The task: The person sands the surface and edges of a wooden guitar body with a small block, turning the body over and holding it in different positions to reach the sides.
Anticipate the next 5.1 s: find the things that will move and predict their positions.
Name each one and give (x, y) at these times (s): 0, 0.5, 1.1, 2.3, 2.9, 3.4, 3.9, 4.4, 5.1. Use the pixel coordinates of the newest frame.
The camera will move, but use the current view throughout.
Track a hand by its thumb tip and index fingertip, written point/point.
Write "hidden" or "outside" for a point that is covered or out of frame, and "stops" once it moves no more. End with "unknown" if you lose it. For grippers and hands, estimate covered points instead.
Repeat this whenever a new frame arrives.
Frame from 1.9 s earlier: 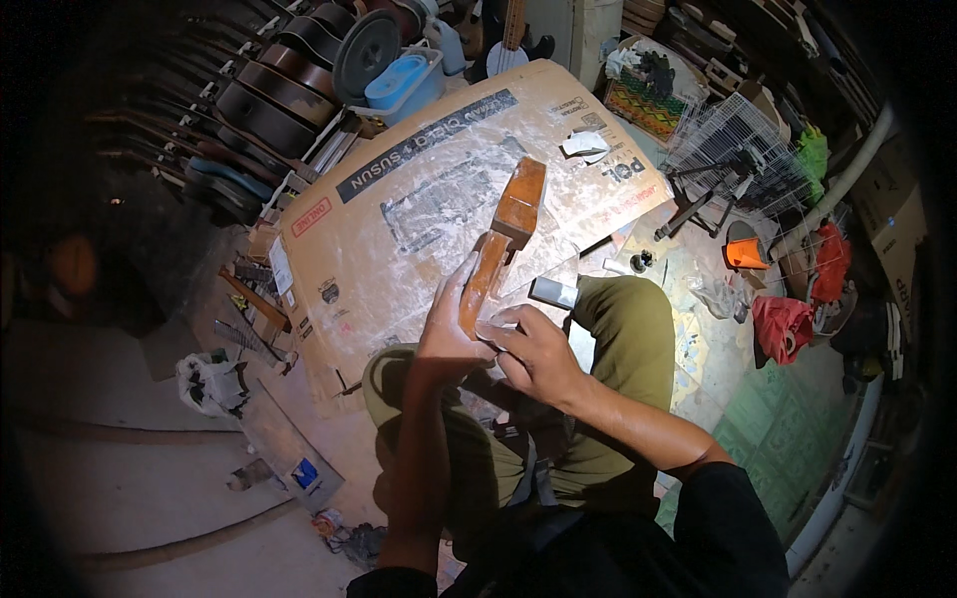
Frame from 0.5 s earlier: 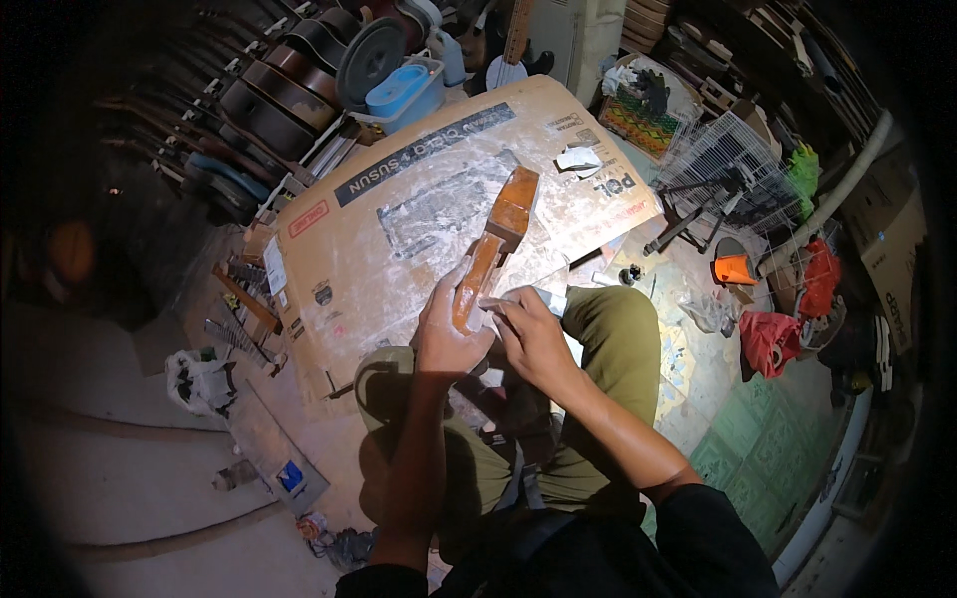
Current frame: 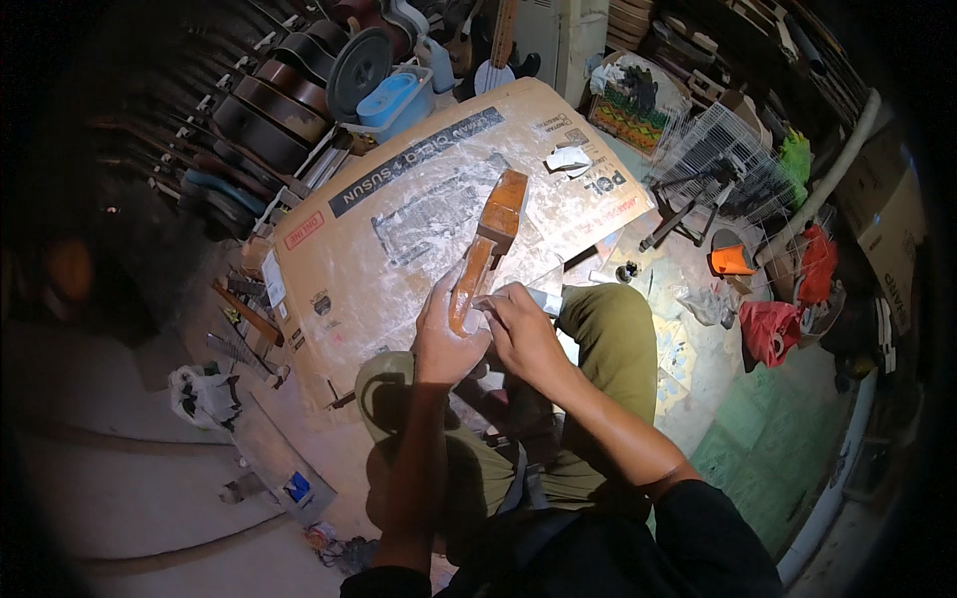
wooden guitar body: (487, 248) (483, 248) (478, 246) (473, 243) (477, 239) (480, 235) (498, 236) (488, 250) (502, 218)
small gray sandpaper piece: (481, 302) (478, 300) (528, 296) (504, 296) (490, 302) (493, 298) (500, 295) (524, 269) (513, 237)
left hand: (478, 322)/(454, 270) (475, 321)/(449, 270) (469, 320)/(441, 270) (478, 313)/(464, 294) (467, 304)/(458, 295) (469, 304)/(465, 292) (483, 307)/(471, 294) (490, 315)/(444, 300) (497, 273)/(446, 245)
right hand: (491, 321)/(482, 306) (490, 321)/(481, 308) (518, 310)/(514, 290) (507, 310)/(493, 299) (501, 314)/(492, 304) (492, 303)/(494, 284) (494, 300)/(493, 293) (519, 272)/(518, 262) (528, 253)/(517, 231)

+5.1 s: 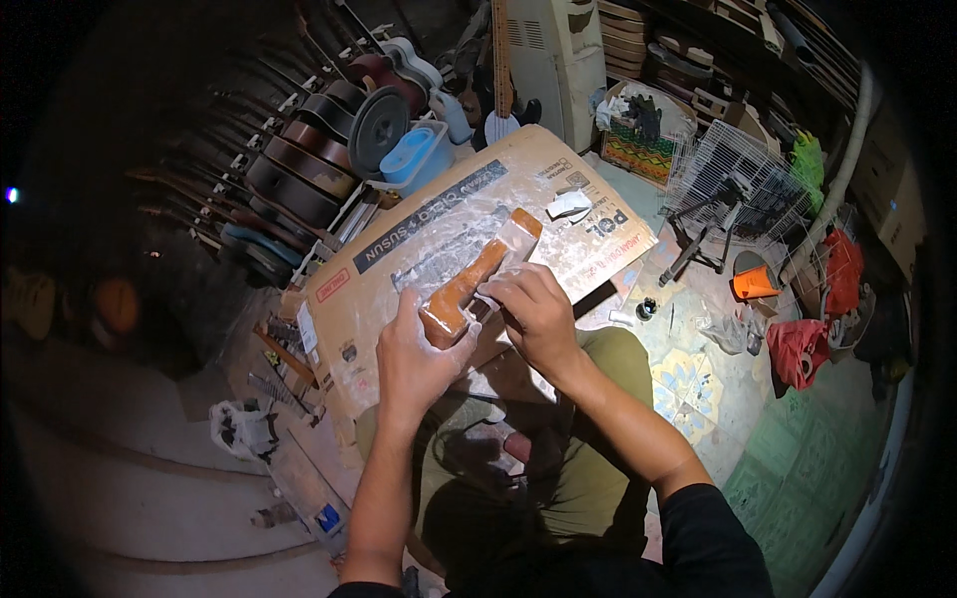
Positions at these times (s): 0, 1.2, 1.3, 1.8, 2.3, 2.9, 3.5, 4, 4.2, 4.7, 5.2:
wooden guitar body: (477, 278) (455, 283) (457, 286) (468, 303) (461, 316) (477, 325) (474, 332) stops
small gray sandpaper piece: (489, 295) (487, 293) (507, 296) (504, 304) (492, 324) (509, 320) (510, 317) (506, 323) (505, 323) (500, 331) (490, 346)
left hand: (474, 327)/(430, 305) (452, 337)/(413, 319) (456, 341)/(416, 325) (471, 365)/(428, 358) (470, 378)/(426, 371) (484, 392)/(439, 377) (479, 394)/(440, 382) (475, 396)/(433, 386) stops
right hand: (505, 307)/(490, 290) (490, 307)/(483, 287) (503, 306)/(502, 294) (484, 310)/(495, 304) (476, 323)/(490, 319) (486, 334)/(501, 330) (488, 331)/(505, 323) (481, 340)/(499, 330) (483, 337)/(496, 330) (472, 347)/(487, 336) (476, 350)/(493, 338)

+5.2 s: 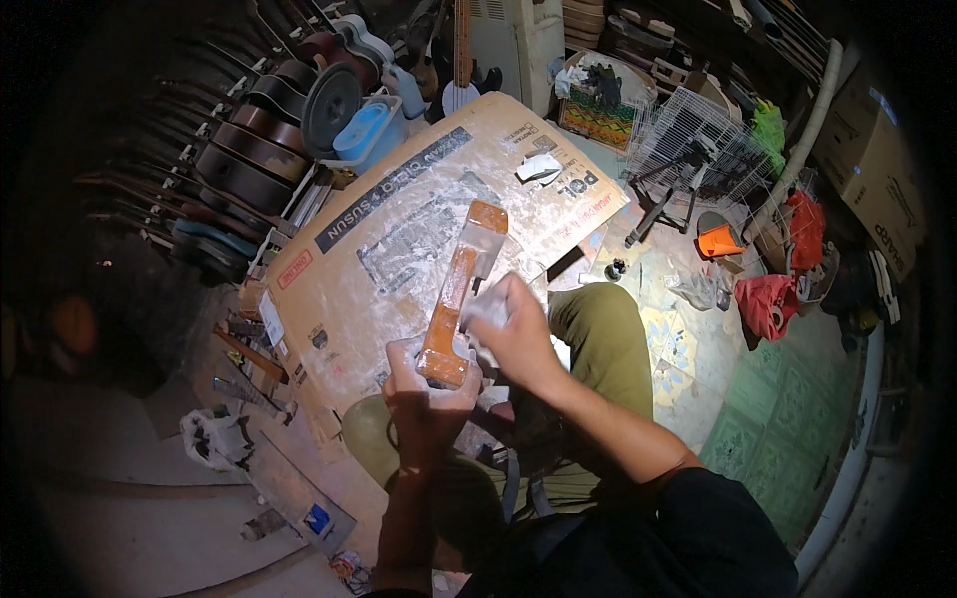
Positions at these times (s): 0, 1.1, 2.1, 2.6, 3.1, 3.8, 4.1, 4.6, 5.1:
wooden guitar body: (462, 292) (464, 291) (459, 296) (455, 298) (452, 299) (427, 275) (434, 279) (453, 283) (451, 293)
small gray sandpaper piece: (484, 308) (495, 280) (478, 323) (478, 316) (481, 302) (480, 310) (479, 314) (465, 314) (463, 319)
left hand: (472, 364)/(427, 351) (478, 364)/(430, 351) (468, 366)/(424, 357) (467, 368)/(423, 355) (464, 366)/(416, 354) (429, 339)/(386, 323) (430, 340)/(386, 321) (450, 353)/(405, 329) (449, 362)/(404, 343)
right hand: (470, 314)/(487, 300) (472, 297)/(484, 285) (461, 327)/(482, 317) (463, 315)/(488, 307) (462, 304)/(484, 299) (465, 346)/(438, 291) (469, 335)/(461, 311) (449, 326)/(453, 303) (448, 338)/(438, 311)

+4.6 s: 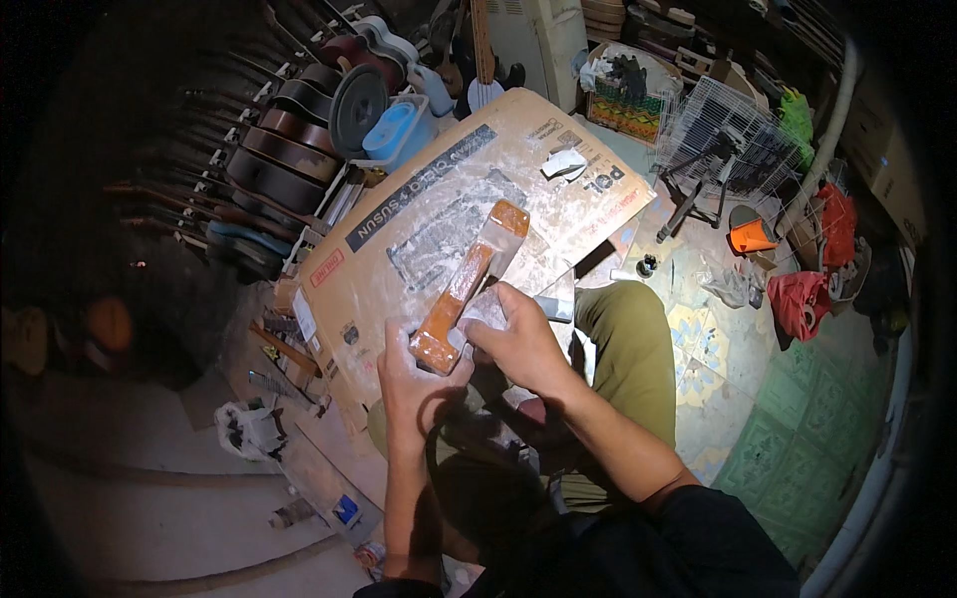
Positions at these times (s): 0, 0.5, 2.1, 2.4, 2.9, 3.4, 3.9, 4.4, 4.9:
wooden guitar body: (470, 284) (468, 293) (458, 290) (465, 292) (472, 299) (467, 299) (473, 297) (473, 302) (467, 305)
small gray sandpaper piece: (483, 314) (481, 319) (504, 301) (490, 316) (492, 321) (486, 316) (498, 301) (494, 324) (498, 318)
left hand: (466, 352)/(423, 329) (465, 360)/(422, 342) (462, 350)/(421, 339) (470, 355)/(428, 341) (476, 365)/(435, 350) (472, 359)/(432, 354) (481, 361)/(437, 352) (484, 370)/(441, 363) (476, 370)/(434, 362)
right hand: (466, 325)/(471, 303) (465, 337)/(457, 311) (488, 313)/(489, 302) (477, 327)/(471, 310) (476, 331)/(478, 319) (471, 330)/(468, 306) (478, 321)/(476, 300) (479, 332)/(482, 318) (485, 329)/(485, 316)

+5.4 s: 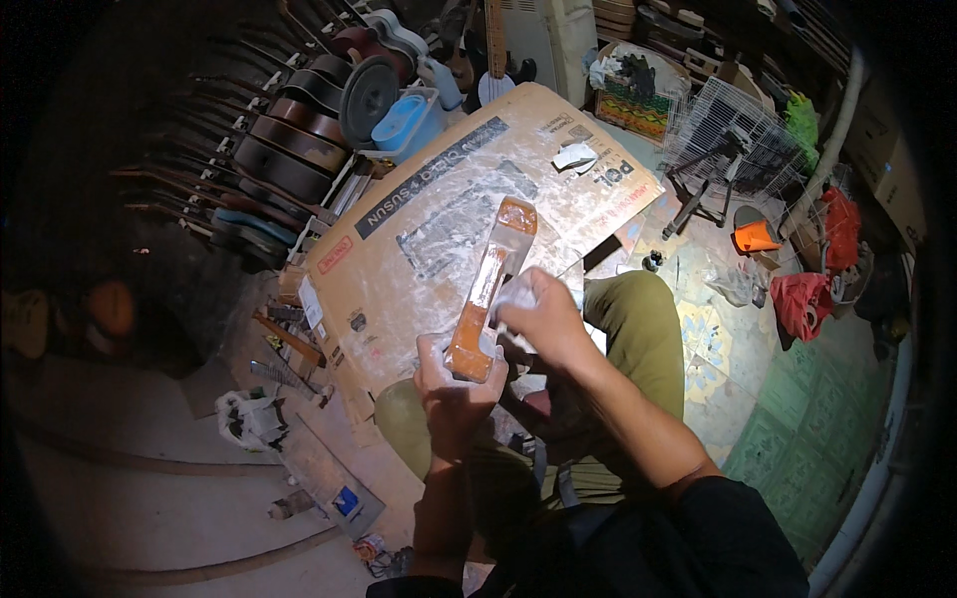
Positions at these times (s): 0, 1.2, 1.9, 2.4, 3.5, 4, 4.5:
wooden guitar body: (490, 286) (509, 283) (511, 284) (512, 285) (461, 275) (466, 276) (421, 305)
small gray sandpaper piece: (516, 296) (528, 297) (527, 302) (531, 299) hidden hidden (537, 377)
left hand: (502, 353)/(456, 340) (516, 351)/(468, 338) (520, 351)/(475, 337) (520, 351)/(480, 338) (470, 333)/(428, 325) (466, 339)/(424, 324) (374, 354)/(364, 333)
right hand: (502, 308)/(507, 294) (511, 306)/(524, 288) (513, 313)/(527, 293) (515, 316)/(528, 295) (506, 356)/(472, 297) (516, 370)/(485, 328) (534, 389)/(519, 354)

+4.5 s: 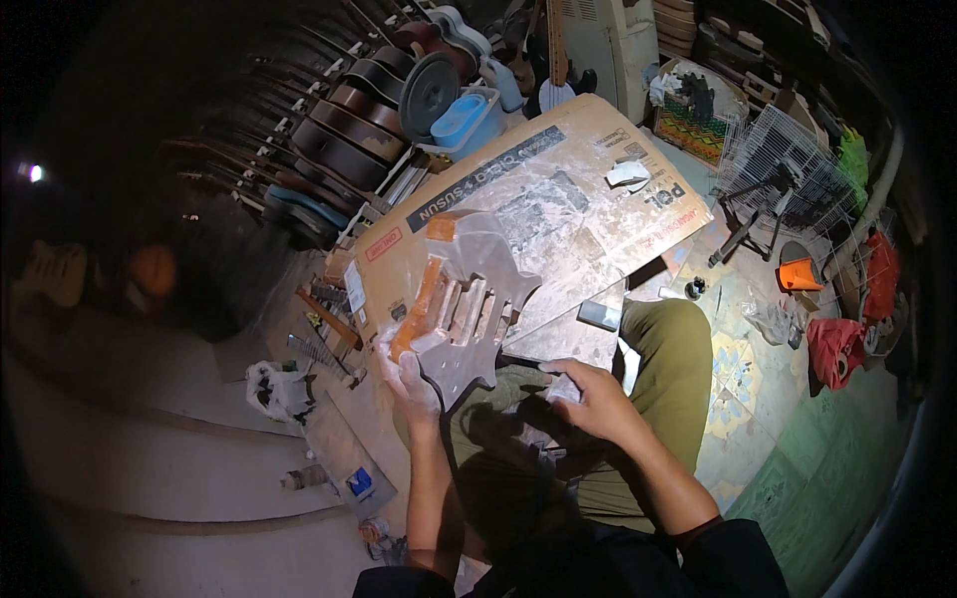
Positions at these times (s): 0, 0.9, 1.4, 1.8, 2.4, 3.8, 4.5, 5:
wooden guitar body: (459, 306) (493, 321) (447, 330) (450, 335) (445, 331) (447, 300) (472, 305) (468, 299)
small gray sandpaper piece: (562, 390) (585, 345) (597, 321) (595, 321) (599, 320) (583, 331) (568, 331) (555, 358)
left hand: (409, 347)/(402, 326) (432, 374)/(441, 350) (385, 377)/(391, 352) (397, 374)/(390, 360) (400, 376)/(392, 347) (437, 307)/(373, 299) (472, 309)/(440, 288) (497, 312)/(449, 287)
right hand: (558, 402)/(547, 366) (534, 411)/(522, 371) (592, 333)/(591, 312) (586, 326)/(587, 308) (592, 325)/(594, 308) (576, 336)/(579, 317) (560, 338)/(564, 315) (546, 363)/(544, 347)

